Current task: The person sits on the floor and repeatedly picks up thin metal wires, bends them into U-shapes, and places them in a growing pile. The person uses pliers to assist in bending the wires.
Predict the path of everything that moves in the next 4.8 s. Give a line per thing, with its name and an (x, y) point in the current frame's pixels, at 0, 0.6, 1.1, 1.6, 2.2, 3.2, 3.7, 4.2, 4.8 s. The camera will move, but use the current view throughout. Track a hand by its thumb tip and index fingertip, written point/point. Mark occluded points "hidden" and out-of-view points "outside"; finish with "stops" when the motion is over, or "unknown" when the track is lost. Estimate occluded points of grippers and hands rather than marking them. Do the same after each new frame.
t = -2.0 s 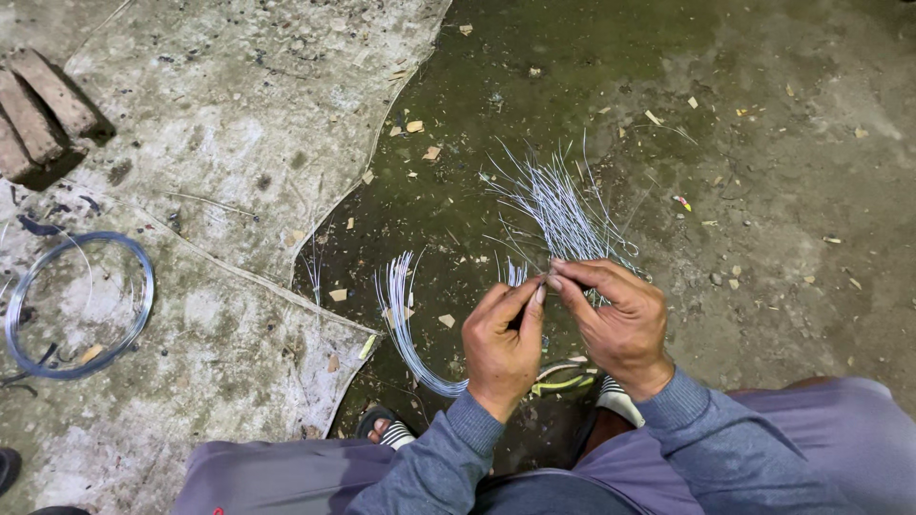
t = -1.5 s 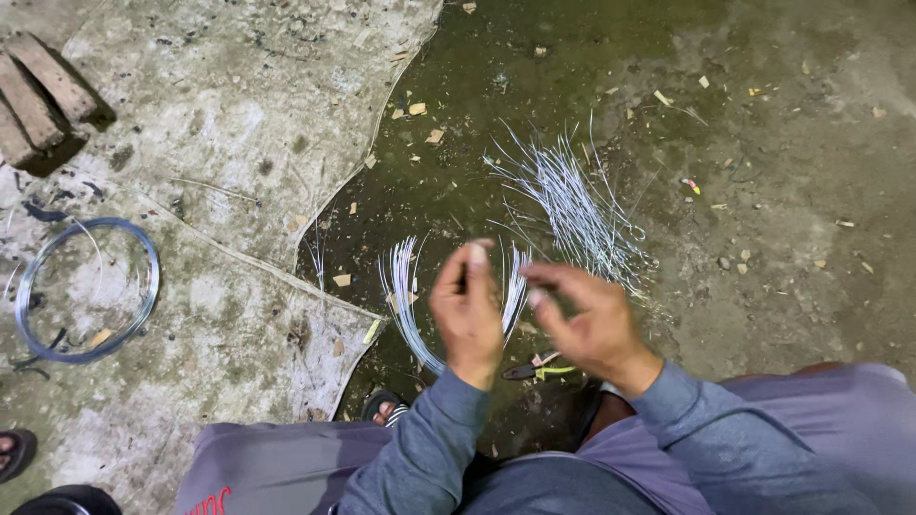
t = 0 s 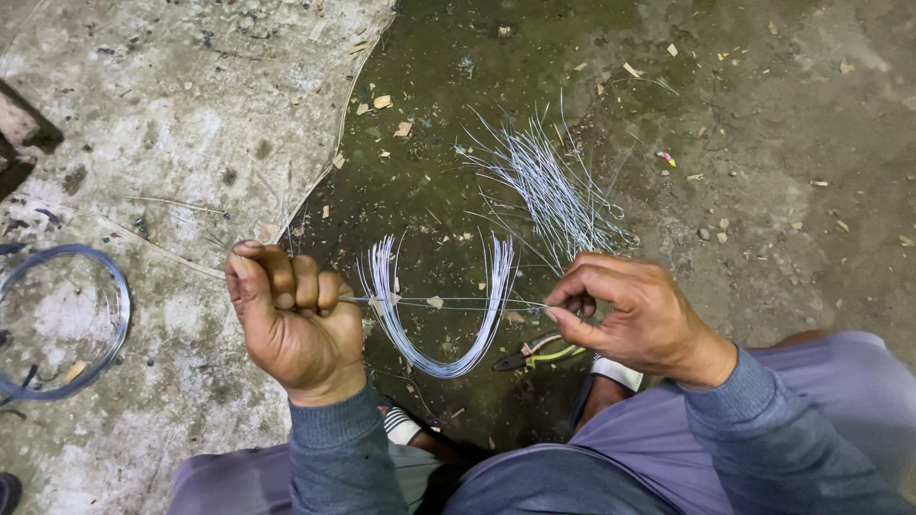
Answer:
thin metal wire: (415, 300) (457, 253) (462, 251) (460, 237) (485, 222) (494, 234) (518, 271) (481, 200) (539, 289)
left hand: (233, 266)/(251, 256) (301, 252)/(282, 239) (535, 290)/(534, 278) (523, 285)/(527, 276) (521, 302)/(515, 307) (528, 314)/(527, 332) (535, 314)/(528, 309) (529, 314)/(525, 322) (527, 303)/(532, 278)
right hand: (552, 316)/(558, 304) (551, 287)/(552, 285) (550, 293)/(548, 292) (549, 288)/(547, 298) (542, 312)/(542, 306) (549, 329)/(545, 319) (554, 306)/(549, 314) (547, 320)/(548, 312) (557, 295)/(563, 291)

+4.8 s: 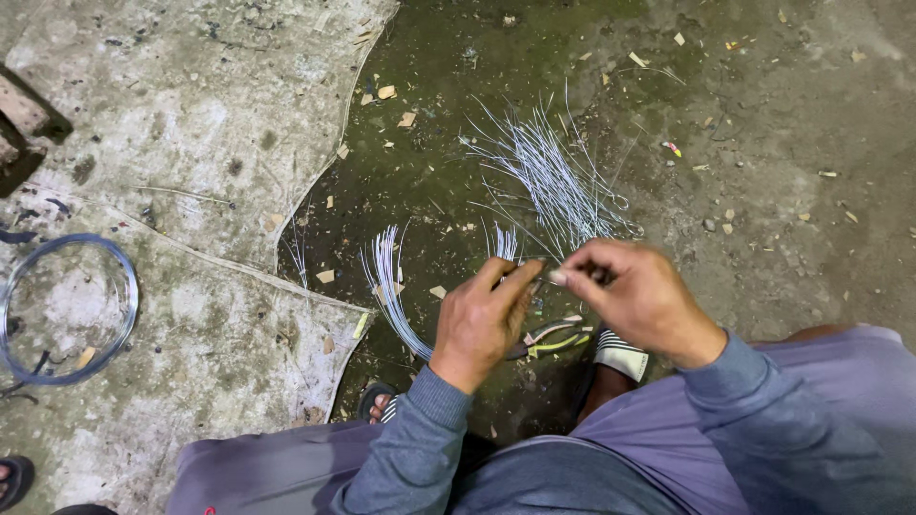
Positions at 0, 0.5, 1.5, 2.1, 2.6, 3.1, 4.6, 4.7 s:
thin metal wire: (544, 275) (551, 293) (684, 201) (577, 123) hidden hidden hidden hidden
left hand: (532, 289)/(538, 263) (545, 302)/(548, 295) (485, 272)/(472, 248) (458, 368)/(455, 354) (459, 363)/(460, 350) (456, 334)/(456, 336) (415, 239)/(345, 220) (388, 235)/(361, 215)
right hand: (563, 280)/(569, 276) (569, 285)/(588, 300) (733, 170)/(741, 191) (676, 167)/(687, 150) (616, 213)/(631, 182) (602, 227)/(612, 194) (602, 204)/(592, 183) (599, 203)/(590, 184)

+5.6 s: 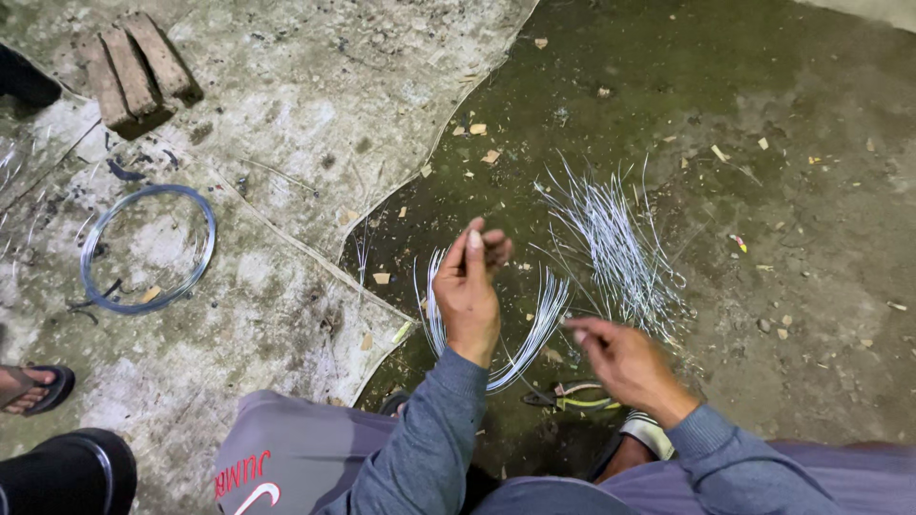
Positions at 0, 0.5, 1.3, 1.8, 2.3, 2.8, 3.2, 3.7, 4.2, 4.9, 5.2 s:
thin metal wire: (527, 379) (574, 266) (574, 282) (511, 328) (502, 306) (501, 307) (504, 299) (526, 260) (524, 264) (536, 256) (545, 246)
left hand: (476, 244)/(482, 224) (560, 273)/(562, 256) (565, 289)/(573, 289) (475, 257)/(491, 255) (432, 242)/(446, 239) (341, 244)/(366, 245) (346, 241)/(366, 232) (596, 322)/(589, 306) (574, 312)/(576, 312) (582, 322)/(579, 319) (578, 327)/(571, 348)
right hand: (580, 342)/(566, 328) (590, 284)/(595, 252) (587, 281)/(590, 254) (521, 343)/(515, 326) (567, 341)/(571, 331) (615, 347)/(627, 339) (614, 340)/(617, 334) (602, 321)/(601, 320) (599, 327)/(586, 327) (586, 329)/(584, 330) (594, 352)/(593, 338)

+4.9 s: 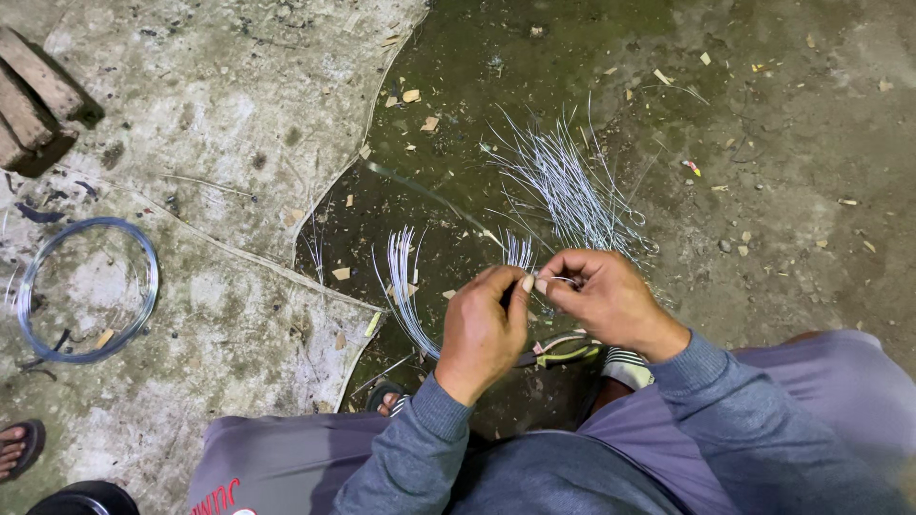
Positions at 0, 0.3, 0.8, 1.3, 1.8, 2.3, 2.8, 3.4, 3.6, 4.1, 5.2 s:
thin metal wire: (472, 222) (477, 210) (480, 205) (496, 201) (492, 197) (534, 290) (539, 294) (551, 316) (551, 313) (579, 278) hidden
left hand: (527, 282)/(525, 280) (527, 287)/(525, 309) (536, 299)/(528, 297) (533, 303)/(529, 317) (542, 307)/(540, 303) (534, 308)/(533, 322) (530, 300)/(526, 290) (544, 322)/(542, 319) (538, 320)/(532, 321) (510, 298)/(485, 312) (463, 372)/(465, 360)
right hand: (539, 286)/(538, 287) (545, 311)/(541, 297) (556, 298)/(551, 305) (555, 324)/(552, 304) (562, 301)/(556, 309) (552, 323)/(553, 312) (560, 306)/(564, 294) (566, 326)/(564, 314) (585, 317)/(584, 310) (648, 271)/(647, 256) (656, 263)/(671, 223)

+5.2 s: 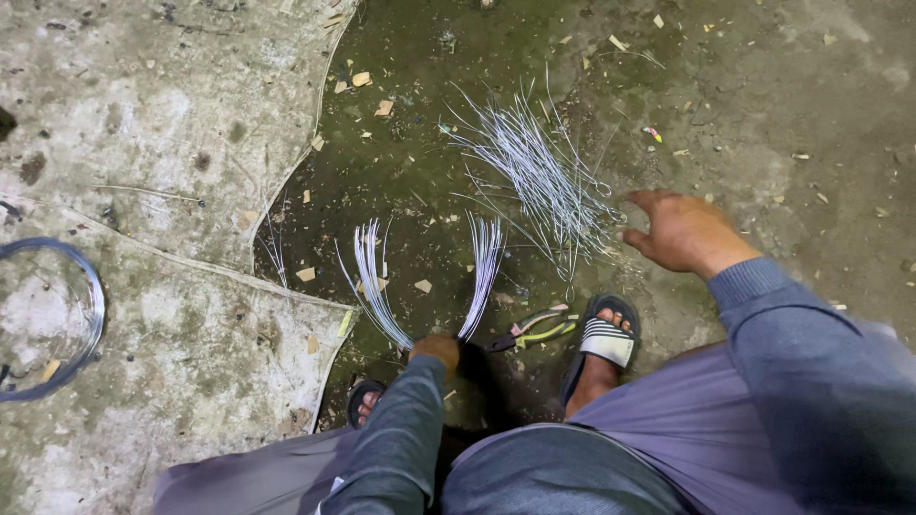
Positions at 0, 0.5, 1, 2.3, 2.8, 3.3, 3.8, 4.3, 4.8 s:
thin metal wire: hidden hidden (511, 279) (464, 387) (463, 248) (469, 259) (428, 298) (422, 300) (379, 309)
left hand: (446, 363)/(448, 350) (461, 293)/(456, 295) (498, 294)/(501, 277) (359, 252)/(373, 226) (445, 267)/(443, 247) (463, 278)/(461, 259) (371, 250)/(388, 234) (344, 254)/(359, 240) (208, 295)/(225, 281)
right hand: (623, 236)/(635, 194) (583, 244)/(583, 218) (533, 237)/(523, 222) (508, 301)/(490, 288) (487, 261)/(482, 220) (483, 260)/(477, 245) (452, 320)/(442, 289) (454, 312)/(454, 303) (514, 303)/(519, 293)

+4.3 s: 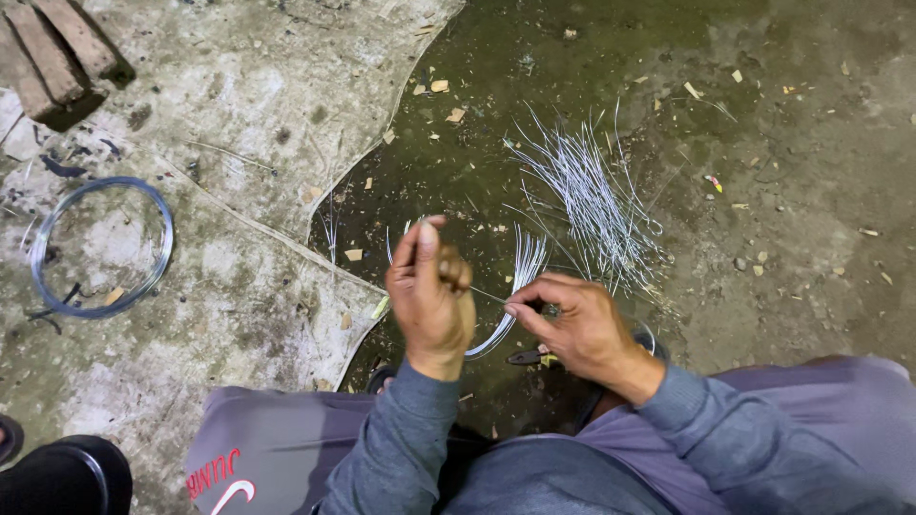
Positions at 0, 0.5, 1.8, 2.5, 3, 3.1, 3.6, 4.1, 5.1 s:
thin metal wire: (484, 293) (459, 288) (482, 240) (478, 238) (475, 236) (477, 234) (501, 226) (462, 181) (496, 218)
left hand: (423, 234)/(439, 225) (310, 240)/(329, 231) (557, 290)/(540, 268) (554, 291)/(556, 287) (547, 284)/(550, 281) (545, 286)/(545, 284) (537, 303)/(528, 310) (547, 305)/(542, 306) (554, 325)/(551, 320)
right hand: (510, 312)/(510, 304) (582, 311)/(592, 301) (580, 285)/(584, 279) (572, 300)/(562, 301) (570, 295)/(564, 302) (566, 294)/(560, 299) (552, 309)/(555, 303) (571, 314)/(562, 316) (578, 335)/(570, 329)

